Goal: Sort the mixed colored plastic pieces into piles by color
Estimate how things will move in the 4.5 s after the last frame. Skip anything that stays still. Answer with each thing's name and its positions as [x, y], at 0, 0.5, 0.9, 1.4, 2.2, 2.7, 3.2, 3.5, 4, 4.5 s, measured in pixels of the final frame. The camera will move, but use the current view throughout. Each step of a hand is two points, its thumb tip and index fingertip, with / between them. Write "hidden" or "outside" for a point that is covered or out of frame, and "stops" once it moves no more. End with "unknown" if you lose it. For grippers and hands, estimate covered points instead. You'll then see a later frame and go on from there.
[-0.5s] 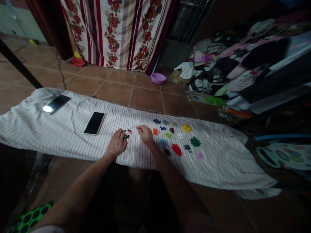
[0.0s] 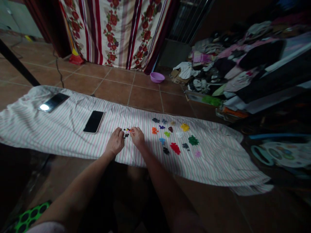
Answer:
small orange plastic piece: [130, 130] [132, 135] [136, 138] [144, 139] [158, 132] [158, 132] hidden hidden hidden hidden
small black plastic piece: hidden hidden hidden hidden hidden hidden hidden hidden [132, 132] [135, 138]
right hand: [131, 132]/[130, 131] [132, 134]/[131, 135] [136, 138]/[134, 139] [143, 139]/[141, 139] [159, 133]/[157, 131] [160, 133]/[157, 131] [139, 133]/[135, 131] [131, 133]/[129, 129] [132, 133]/[130, 132] [135, 140]/[134, 138]

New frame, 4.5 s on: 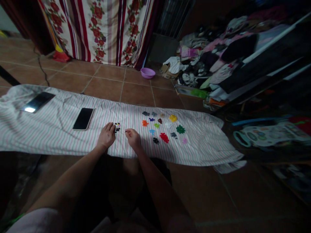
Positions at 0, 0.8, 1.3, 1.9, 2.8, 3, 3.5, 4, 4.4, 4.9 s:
small black plastic piece: [126, 131] [144, 137] [154, 139] [152, 138] hidden hidden hidden hidden hidden hidden
small dark plastic piece: hidden hidden hidden hidden hidden hidden [121, 129] [121, 129] [123, 132] [131, 138]
right hand: [127, 133]/[125, 132] [146, 139]/[142, 136] [157, 140]/[154, 137] [155, 138]/[152, 136] [122, 129]/[117, 126] [121, 129]/[117, 126] [122, 129]/[118, 127] [121, 130]/[120, 129] [123, 132]/[123, 134] [132, 139]/[132, 141]

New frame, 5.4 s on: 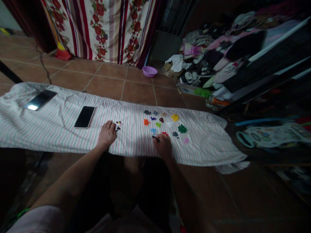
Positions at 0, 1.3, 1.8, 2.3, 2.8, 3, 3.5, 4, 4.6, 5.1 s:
left hand: [114, 130]/[116, 126] [114, 130]/[116, 126] [115, 130]/[116, 126] [114, 130]/[116, 126] [109, 131]/[111, 127] [107, 133]/[109, 128] stops
right hand: [156, 138]/[156, 140] [154, 140]/[153, 138] [152, 140]/[151, 140] [153, 141]/[152, 139] [155, 142]/[152, 138] [158, 141]/[155, 138] [160, 134]/[159, 133] [163, 135]/[161, 137] [163, 135]/[162, 136] [163, 135]/[161, 134]

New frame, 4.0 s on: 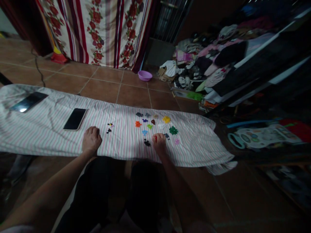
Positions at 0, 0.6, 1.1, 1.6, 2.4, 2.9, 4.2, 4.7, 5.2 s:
right hand: [154, 137]/[152, 138] [153, 137]/[153, 138] [154, 136]/[153, 135] [154, 137]/[153, 136] [157, 137]/[154, 135] [169, 138]/[168, 136] [163, 134]/[165, 135] [165, 135]/[164, 138] [163, 135]/[164, 134]

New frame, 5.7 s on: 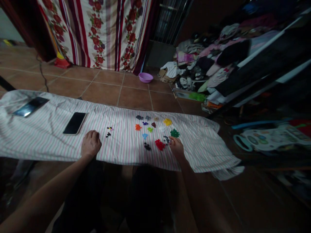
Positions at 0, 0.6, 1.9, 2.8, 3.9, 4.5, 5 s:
small gray plastic piece: hidden hidden [170, 140] [171, 142] hidden [123, 125] [122, 127]
small blue-gray plastic piece: hidden hidden hidden [135, 116] [133, 121] [121, 127] [119, 128]
left hand: [98, 137]/[100, 134] [98, 137]/[99, 135] [98, 138]/[100, 135] [135, 119]/[137, 116] [132, 121]/[133, 119] [119, 131]/[120, 123] [117, 132]/[118, 123]

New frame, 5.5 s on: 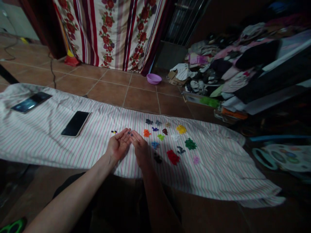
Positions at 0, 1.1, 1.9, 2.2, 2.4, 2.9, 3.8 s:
small gray plastic piece: [132, 135] [135, 135] [163, 134] [190, 147] [189, 152] [184, 152] [181, 148]
left hand: [124, 135]/[127, 129] [126, 134]/[129, 129] [125, 132]/[129, 128] [127, 133]/[130, 128] [130, 134]/[132, 129] stops
right hand: [132, 137]/[130, 130] [135, 137]/[134, 129] [166, 135]/[164, 132] [192, 149]/[191, 143] [190, 155]/[189, 150] [186, 155]/[183, 149] [181, 149]/[179, 146]

